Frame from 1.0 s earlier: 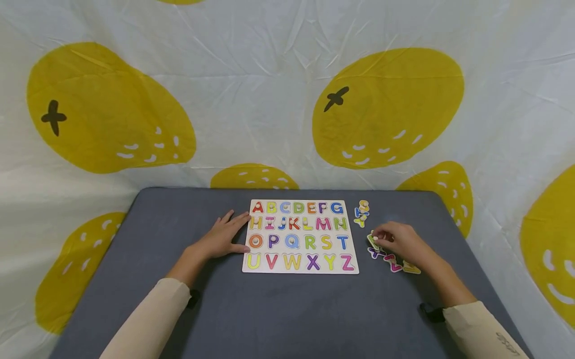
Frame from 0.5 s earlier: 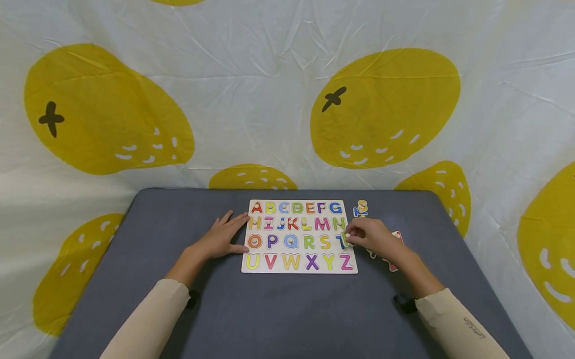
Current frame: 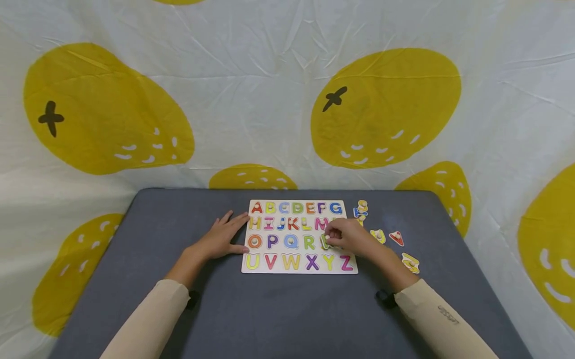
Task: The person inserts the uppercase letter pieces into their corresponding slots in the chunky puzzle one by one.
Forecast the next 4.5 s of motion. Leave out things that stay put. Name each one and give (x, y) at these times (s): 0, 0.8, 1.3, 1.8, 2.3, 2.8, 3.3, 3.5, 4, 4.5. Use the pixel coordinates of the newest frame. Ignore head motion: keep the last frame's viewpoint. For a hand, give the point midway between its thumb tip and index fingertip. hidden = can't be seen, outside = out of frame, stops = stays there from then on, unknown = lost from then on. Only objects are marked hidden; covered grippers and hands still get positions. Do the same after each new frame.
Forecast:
green letter R piece: (325, 241) (308, 241) stops
right hand: (332, 241) (314, 242) (314, 242) (340, 234) (382, 232) (409, 245) (412, 246) (405, 240) (379, 214) (370, 207)

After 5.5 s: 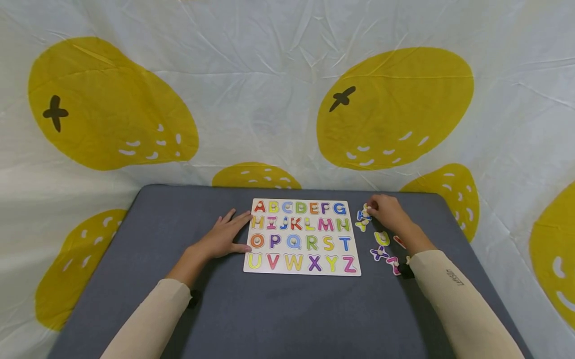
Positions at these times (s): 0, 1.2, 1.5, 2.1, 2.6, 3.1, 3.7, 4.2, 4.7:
yellow letter S piece: (367, 208) (342, 230) (332, 238) (328, 241) stops
right hand: (374, 210) (350, 231) (339, 239) (334, 246) (343, 237) (380, 227) (381, 219) (370, 218) (371, 215)

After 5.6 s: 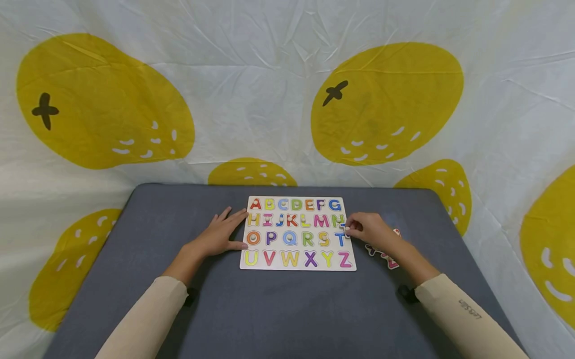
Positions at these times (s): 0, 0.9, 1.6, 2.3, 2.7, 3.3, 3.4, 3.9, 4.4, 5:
yellow letter U piece: (377, 233) (377, 233) (377, 233) (377, 233) (376, 233) (373, 232) (372, 231) (347, 233) (301, 240) (253, 256)
right hand: (353, 232) (346, 241) (362, 231) (392, 232) (388, 236) (382, 234) (380, 233) (355, 235) (306, 243) (260, 257)

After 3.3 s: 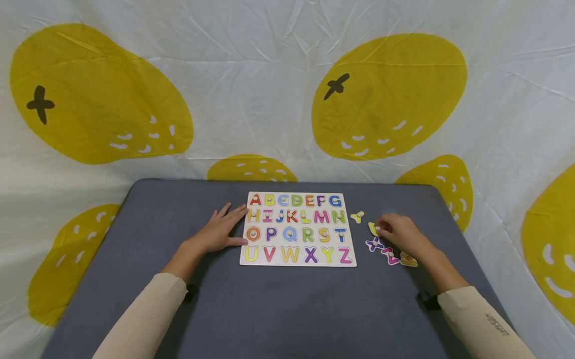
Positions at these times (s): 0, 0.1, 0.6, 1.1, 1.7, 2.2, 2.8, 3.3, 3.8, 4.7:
yellow letter U piece: (374, 228) (373, 228) (347, 229) (301, 237) (253, 252) stops
right hand: (383, 230) (381, 229) (356, 231) (306, 239) (260, 253) (256, 254) (264, 246) (311, 235) (363, 229) (402, 232)

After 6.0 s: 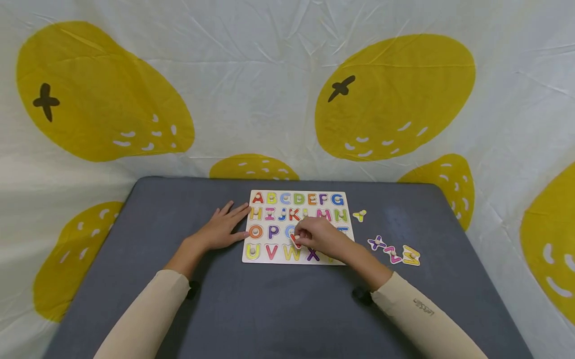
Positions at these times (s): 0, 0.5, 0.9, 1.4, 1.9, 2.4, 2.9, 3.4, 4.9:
red letter V piece: (296, 239) (271, 250) stops
yellow-orange letter W piece: (411, 255) (411, 255) (411, 255) (411, 255) (411, 255) (412, 256) (410, 251) (363, 244) (291, 253)
right hand: (301, 241) (276, 251) (277, 251) (322, 245) (385, 240) (416, 257) (417, 254) (372, 245) (299, 255)

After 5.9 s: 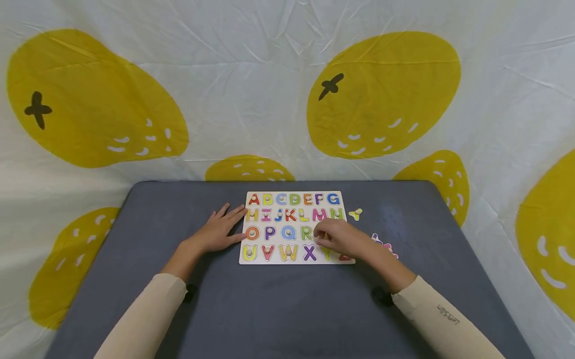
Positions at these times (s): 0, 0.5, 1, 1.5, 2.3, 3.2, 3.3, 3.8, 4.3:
purple letter X piece: (376, 237) (376, 237) (367, 238) (330, 247) (310, 253) stops
right hand: (322, 242) (373, 241) (374, 240) (337, 249) (314, 255) (352, 225) (357, 221) (362, 214) (361, 214)

